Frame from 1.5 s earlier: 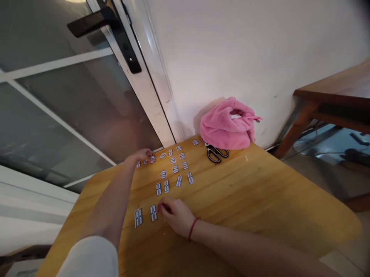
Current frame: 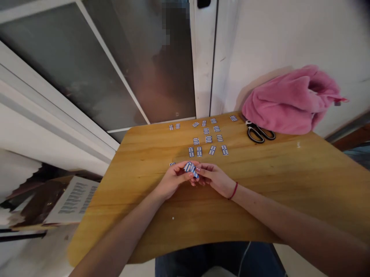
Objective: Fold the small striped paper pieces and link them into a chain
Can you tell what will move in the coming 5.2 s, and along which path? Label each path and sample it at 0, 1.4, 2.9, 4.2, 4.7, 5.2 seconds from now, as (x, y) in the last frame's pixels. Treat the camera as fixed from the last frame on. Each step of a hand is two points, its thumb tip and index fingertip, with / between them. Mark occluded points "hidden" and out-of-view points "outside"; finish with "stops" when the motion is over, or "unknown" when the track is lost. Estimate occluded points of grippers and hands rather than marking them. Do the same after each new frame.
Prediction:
left hand: (194, 174)/(198, 165) (190, 170)/(197, 171) (190, 167)/(196, 173) (187, 169)/(183, 167) (182, 163)/(189, 169) (188, 177)/(194, 175)
right hand: (196, 168)/(196, 175) (196, 170)/(196, 178) (196, 169)/(199, 174) (196, 169)/(198, 174) (196, 167)/(198, 173) (199, 172)/(196, 163)

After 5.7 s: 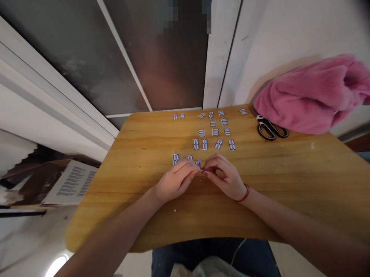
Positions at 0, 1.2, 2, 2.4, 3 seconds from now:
bunch of blue-and-white striped paper pieces: (202, 170) (199, 163) (200, 168) stops
left hand: (193, 174)/(204, 172) (194, 165)/(198, 164) (197, 171)/(200, 172) (198, 172)/(201, 171) (196, 170)/(199, 171)
right hand: (206, 173)/(205, 171) (203, 165)/(201, 164) (204, 166)/(202, 165) (204, 165)/(201, 165) (205, 169)/(202, 167)

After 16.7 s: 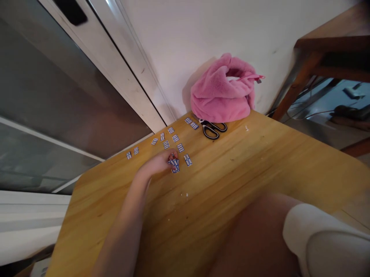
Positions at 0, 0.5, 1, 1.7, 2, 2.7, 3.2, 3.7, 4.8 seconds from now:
bunch of blue-and-white striped paper pieces: (175, 165) (172, 167) (153, 191) (156, 195) (157, 195) (156, 192) (154, 189) (154, 190) (153, 187)
left hand: (174, 167)/(177, 160) (173, 168)/(169, 166) (154, 191)/(147, 196) (160, 194)/(152, 203) (161, 194)/(154, 203) (157, 194)/(159, 192) (153, 194)/(158, 189) (156, 194)/(159, 186) (150, 192)/(154, 186)

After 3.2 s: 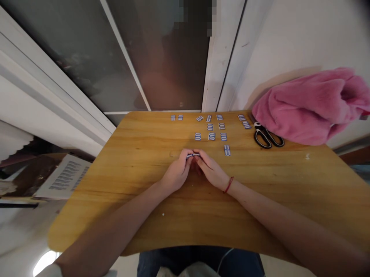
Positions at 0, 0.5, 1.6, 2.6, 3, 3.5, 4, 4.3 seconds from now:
left hand: (191, 158)/(195, 157) (193, 160)/(197, 155) (188, 155)/(192, 153) (189, 155)/(189, 158) (186, 154)/(191, 156) (183, 159)/(190, 156) (190, 159)/(191, 159) (190, 159)/(192, 159)
right hand: (196, 156)/(190, 153) (198, 154)/(194, 159) stops

